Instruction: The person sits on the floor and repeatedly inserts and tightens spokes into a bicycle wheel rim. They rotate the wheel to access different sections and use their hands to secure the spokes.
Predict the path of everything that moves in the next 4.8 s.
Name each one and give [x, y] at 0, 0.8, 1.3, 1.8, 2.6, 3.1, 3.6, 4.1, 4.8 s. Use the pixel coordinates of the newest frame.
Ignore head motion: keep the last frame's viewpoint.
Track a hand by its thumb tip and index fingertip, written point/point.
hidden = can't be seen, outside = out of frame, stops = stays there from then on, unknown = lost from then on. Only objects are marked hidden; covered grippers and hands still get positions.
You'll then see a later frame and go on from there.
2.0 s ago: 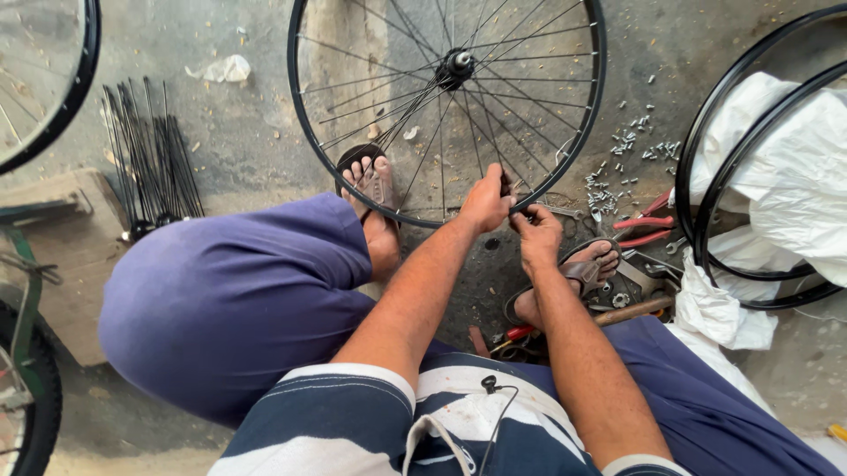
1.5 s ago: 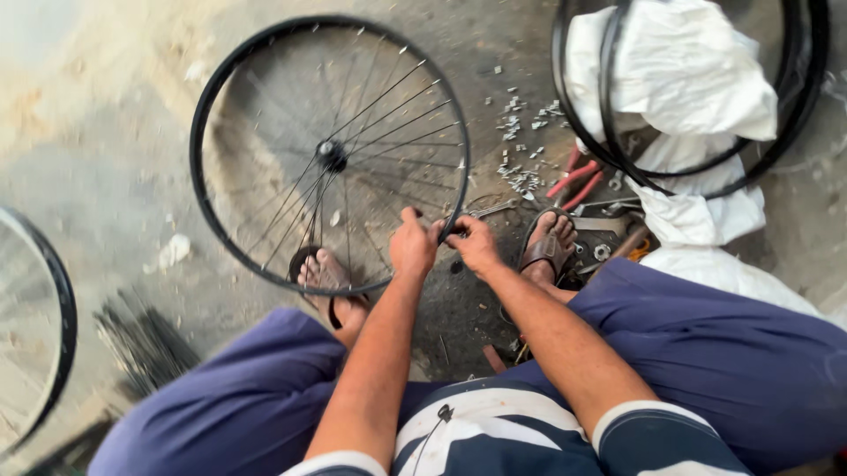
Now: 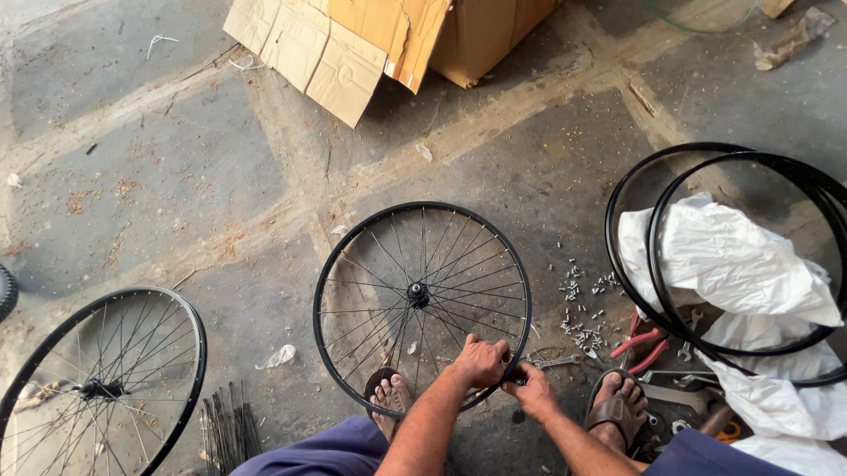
black spoked bicycle wheel: [421, 304] [420, 304] [422, 302] [453, 293] [453, 292] [447, 293] [441, 302] [443, 312] [443, 311]
left hand: [503, 368]/[503, 358] [502, 367]/[506, 356] [500, 361]/[504, 348] [437, 326]/[434, 320] [448, 332]/[444, 324] [453, 318]/[442, 311] [433, 315]/[431, 326] [441, 347]/[436, 345] [517, 368]/[503, 360]
right hand: [500, 385]/[503, 371] [504, 384]/[504, 370] [500, 355]/[496, 364] [542, 336]/[543, 343] [544, 341]/[547, 351] [517, 334]/[539, 335] [519, 345]/[533, 339] [519, 361]/[532, 364] [538, 362]/[534, 359]

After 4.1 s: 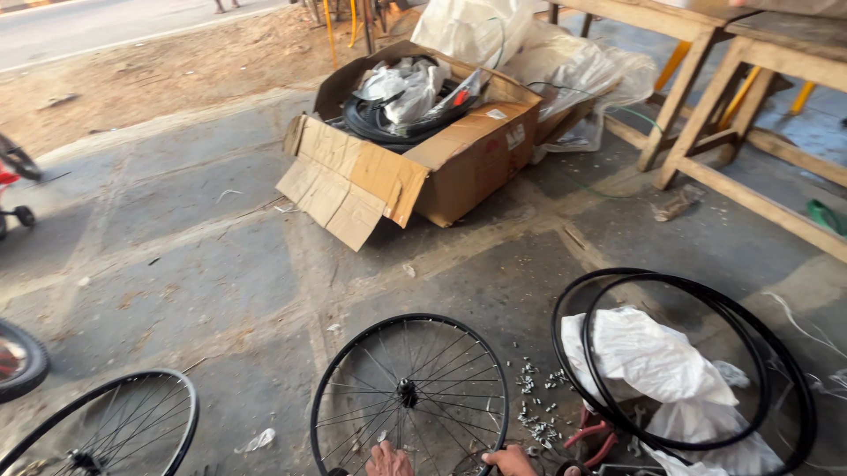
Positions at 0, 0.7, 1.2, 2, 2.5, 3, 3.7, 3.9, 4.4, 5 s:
black spoked bicycle wheel: [409, 402] [410, 405] [407, 403] [396, 417] [407, 412] [412, 408] [412, 406] [412, 404] [405, 410] [401, 405]
left hand: [406, 441]/[402, 439] [476, 464]/[465, 459] [471, 465]/[463, 460] [462, 472]/[453, 462] [488, 451]/[472, 442] [492, 456]/[477, 453] [499, 464]/[486, 460] [497, 461]/[484, 458] [482, 448]/[472, 443] [482, 449]/[466, 437]
right hand: [473, 448]/[486, 454] [492, 453]/[490, 451] [467, 434]/[467, 438] [482, 451]/[473, 453] [493, 463]/[494, 462] [493, 473]/[493, 464] outside/[490, 465] [489, 475]/[492, 466] [479, 464]/[483, 453] [471, 457]/[473, 450]

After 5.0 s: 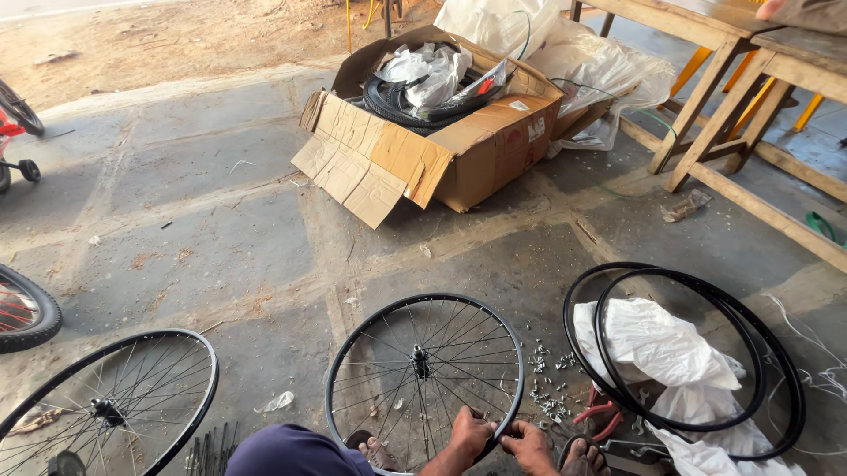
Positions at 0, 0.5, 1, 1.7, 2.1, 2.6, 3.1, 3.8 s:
left hand: [499, 421]/[482, 410] [498, 421]/[481, 408] [498, 422]/[479, 408] [493, 434]/[497, 430] [498, 431]/[499, 426] [497, 435]/[499, 429] [494, 429]/[494, 426] [490, 421]/[488, 421]

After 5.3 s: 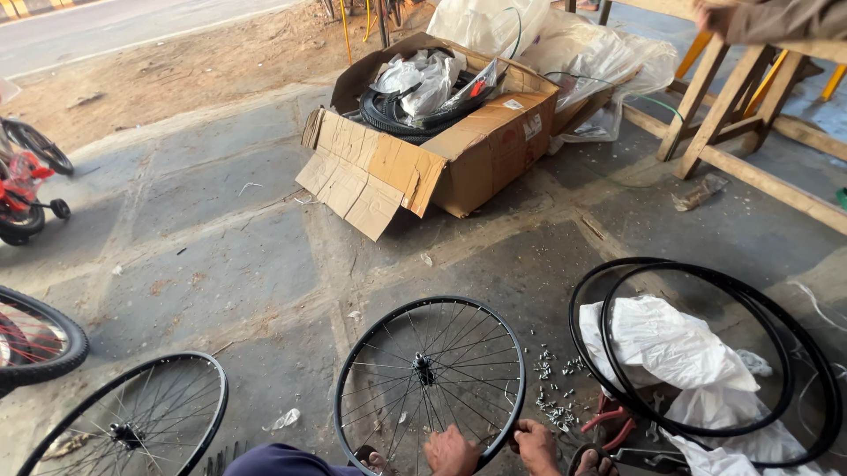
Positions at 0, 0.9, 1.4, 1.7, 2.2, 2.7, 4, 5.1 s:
black spoked bicycle wheel: [427, 383] [441, 373] [444, 379] [442, 377] [440, 375] [438, 379] [433, 378] [440, 377]
left hand: [469, 440]/[454, 435] [516, 435]/[506, 431] [519, 445]/[510, 440] [519, 444]/[511, 442] [518, 442]/[509, 440] [518, 457]/[501, 443] [502, 440]/[490, 429] [509, 451]/[510, 442]
right hand: [511, 420]/[503, 416] [533, 454]/[530, 446] [520, 459]/[524, 449] [515, 458]/[524, 447] [512, 457]/[523, 448] [503, 462]/[508, 445] [498, 453]/[503, 437] [502, 416]/[513, 434]

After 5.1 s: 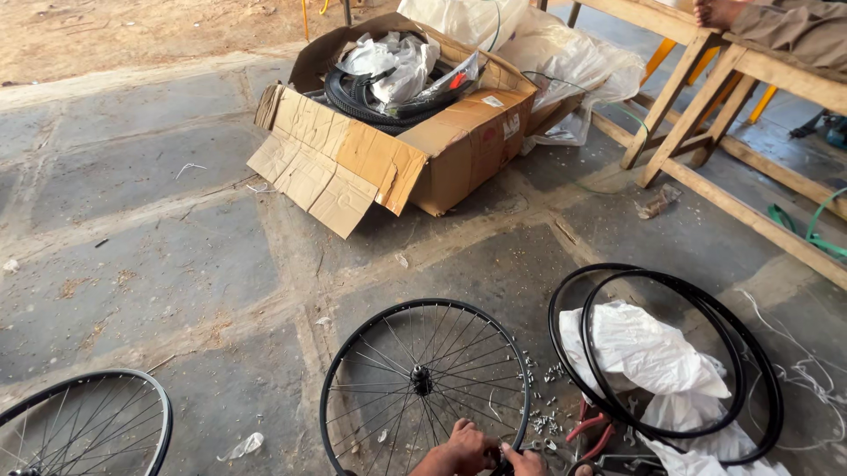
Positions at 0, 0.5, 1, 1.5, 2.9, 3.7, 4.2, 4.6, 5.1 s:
black spoked bicycle wheel: [423, 391] [426, 401] [433, 399] [434, 400] [434, 395] [428, 411] stops
left hand: [496, 467]/[496, 457] [509, 470]/[506, 461] outside/[514, 474] outside [445, 409]/[427, 406] [417, 459]/[403, 457] outside/[410, 468] [435, 473]/[427, 474] [422, 471]/[410, 467]
right hand: [492, 433]/[501, 450] [504, 437]/[510, 456] [517, 450]/[520, 461] [521, 453]/[524, 464] [517, 461]/[523, 466] [517, 445]/[524, 450] [517, 453]/[524, 456] stops

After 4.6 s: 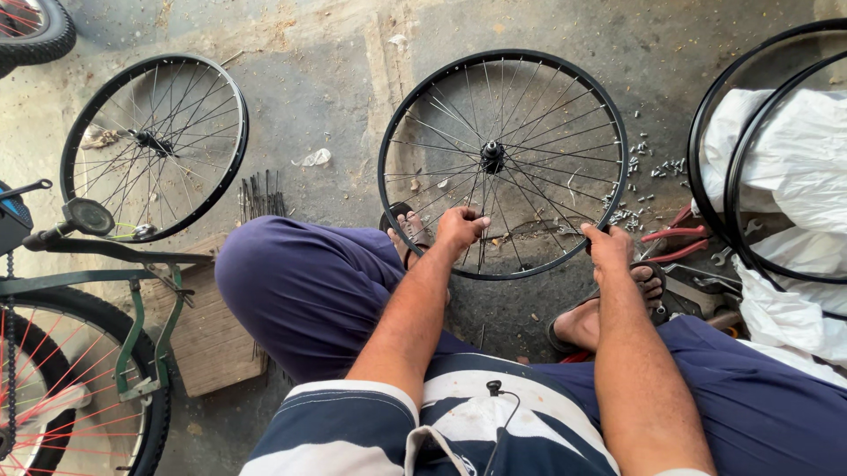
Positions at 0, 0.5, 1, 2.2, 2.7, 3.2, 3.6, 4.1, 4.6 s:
black spoked bicycle wheel: [500, 163] [500, 163] [499, 163] [504, 143] stops
left hand: [491, 218]/[483, 217] [479, 213]/[468, 207] [492, 211]/[488, 211] [570, 232]/[559, 222] stops
right hand: [584, 225]/[589, 230] [583, 226]/[588, 230] [583, 226]/[588, 231] [600, 251]/[598, 247] [587, 253]/[588, 244] [566, 254]/[577, 244] [576, 252]/[580, 243] [570, 251]/[587, 246] [567, 253]/[583, 250]

